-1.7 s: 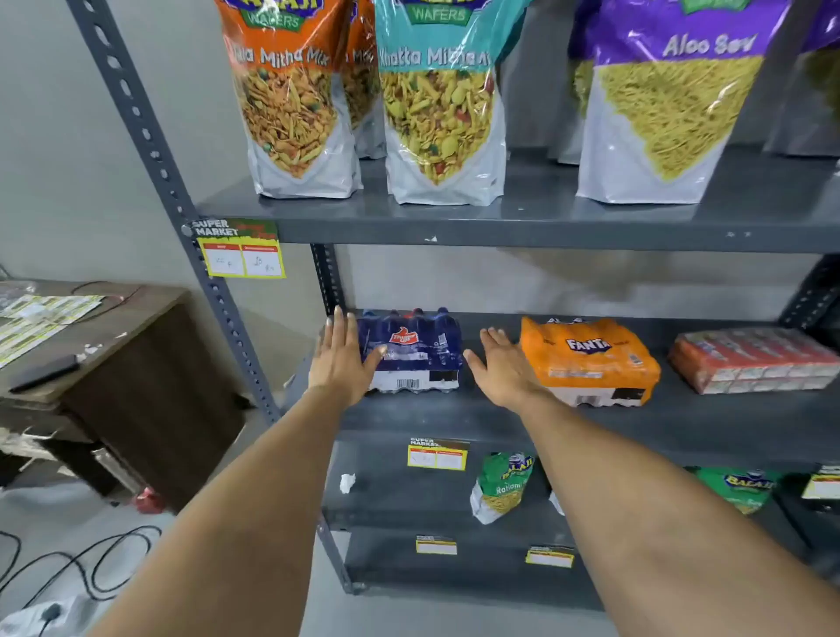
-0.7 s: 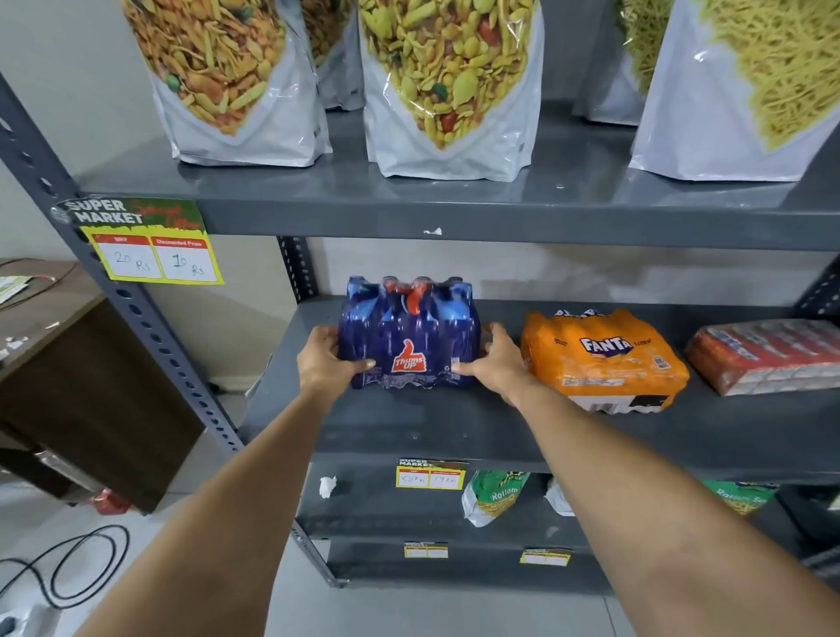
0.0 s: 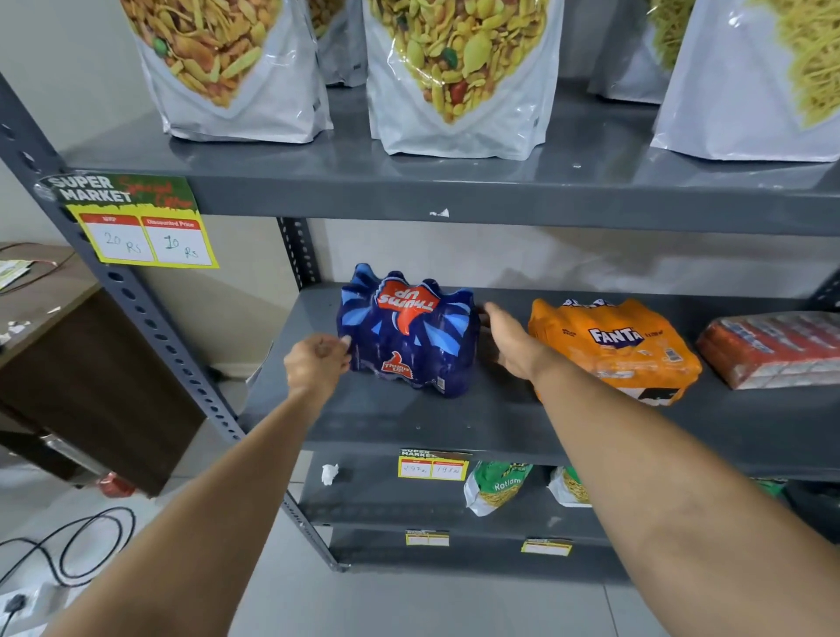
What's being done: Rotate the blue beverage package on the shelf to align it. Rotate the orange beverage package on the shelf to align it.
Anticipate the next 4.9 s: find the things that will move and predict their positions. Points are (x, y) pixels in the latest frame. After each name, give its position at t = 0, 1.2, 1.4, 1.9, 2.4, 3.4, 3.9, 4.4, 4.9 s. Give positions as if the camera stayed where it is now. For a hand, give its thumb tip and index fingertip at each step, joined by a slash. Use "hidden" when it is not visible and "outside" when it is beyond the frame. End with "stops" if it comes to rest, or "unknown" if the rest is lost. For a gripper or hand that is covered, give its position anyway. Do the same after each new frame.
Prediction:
blue Thums Up bottle pack: (407, 331) (395, 342) (392, 354) (339, 358) stops
orange Fanta bottle pack: (614, 349) (614, 349) (614, 349) (597, 352) (605, 338) (607, 336) (599, 350) (600, 354) (614, 370)
left hand: (356, 339)/(351, 345) (332, 302)/(334, 299) (333, 316)/(335, 313) (525, 314)/(508, 319) (590, 349)/(559, 344) (698, 345)/(607, 320) (590, 314)/(590, 321) (576, 302)/(556, 309) (592, 306)/(574, 310)
right hand: (479, 305)/(463, 322) (431, 317)/(453, 309) (431, 335)/(457, 318) (655, 332)/(661, 318) (662, 343)/(673, 338) (696, 343)/(684, 360) (657, 283)/(642, 270) (679, 307)/(673, 298) (732, 312)/(699, 322)

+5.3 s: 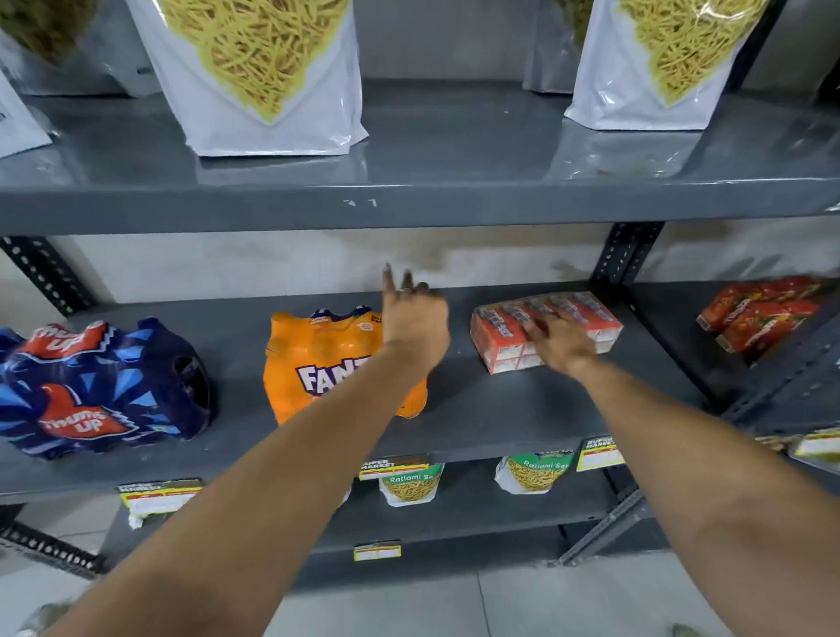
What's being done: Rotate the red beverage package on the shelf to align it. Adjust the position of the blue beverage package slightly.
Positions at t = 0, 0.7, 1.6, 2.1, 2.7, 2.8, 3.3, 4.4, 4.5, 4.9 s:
blue Thums Up bottle pack: (98, 387) (98, 387) (98, 387) (98, 387) (98, 387) (98, 387) (98, 387) (98, 387) (98, 387) (165, 374)
orange Fanta bottle pack: (335, 366) (335, 366) (335, 366) (335, 366) (335, 366) (335, 366) (335, 366) (347, 370) (350, 368) (351, 365)
red Maaza carton pack: (545, 330) (541, 331) (542, 343) (529, 347) (564, 366) (557, 357) (564, 360) (579, 364) stops
left hand: (435, 318)/(425, 302) (513, 344)/(504, 341) (487, 348)/(480, 342) (574, 369)/(523, 350) (550, 367)/(556, 355) (528, 343)/(529, 349) (521, 336)/(513, 347) (297, 323)/(292, 304) (240, 337)/(233, 324) (32, 356)/outside
right hand: (524, 320)/(535, 316) (588, 323)/(596, 323) (608, 335)/(616, 331) (573, 320)/(580, 365) (566, 305)/(589, 305) (577, 302)/(611, 308) (605, 318)/(632, 330) (362, 301)/(374, 308) (362, 312)/(378, 316) (135, 389)/(141, 331)

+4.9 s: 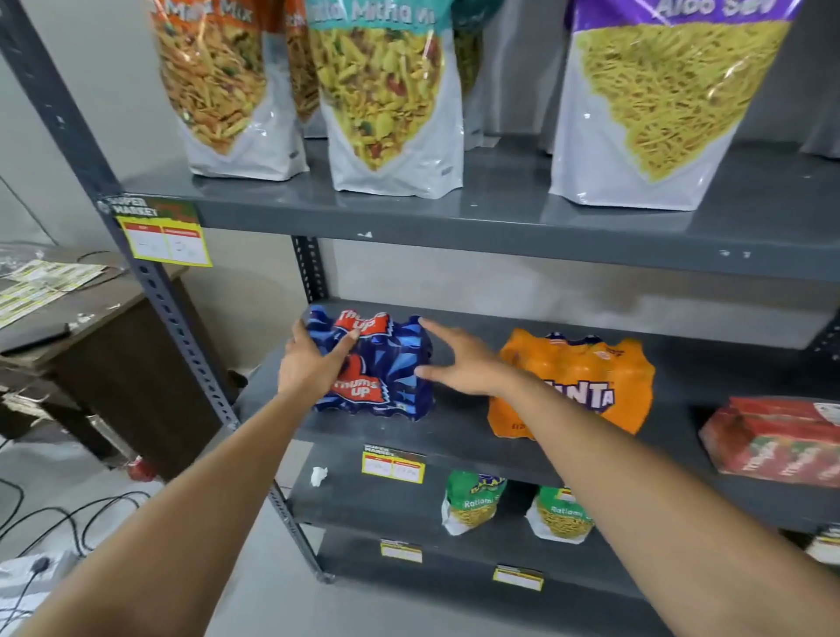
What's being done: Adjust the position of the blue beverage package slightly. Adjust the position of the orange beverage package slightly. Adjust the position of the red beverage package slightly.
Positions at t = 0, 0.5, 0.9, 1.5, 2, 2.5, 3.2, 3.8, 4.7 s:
blue Thums Up bottle pack: (370, 363) (349, 362) (333, 363) (315, 362) stops
orange Fanta bottle pack: (575, 385) (575, 385) (575, 385) (566, 391) (512, 384) stops
red Maaza carton pack: (777, 440) (777, 440) (777, 440) (777, 440) (777, 440) (777, 440) (795, 441) (689, 422) (687, 429)
left hand: (353, 331)/(308, 323) (289, 329)/(281, 331) (273, 331)/(267, 333) (510, 346)/(490, 353) (474, 341)/(457, 363) (512, 339)/(496, 307) (760, 417)/(730, 448) (659, 397)/(642, 413) (657, 401)/(644, 420)
right hand: (418, 370)/(419, 326) (371, 363)/(369, 326) (360, 365)/(360, 326) (589, 338)/(600, 342) (530, 336)/(546, 336) (634, 365)/(644, 352) outside (797, 404)/(800, 414) (796, 413)/(807, 426)

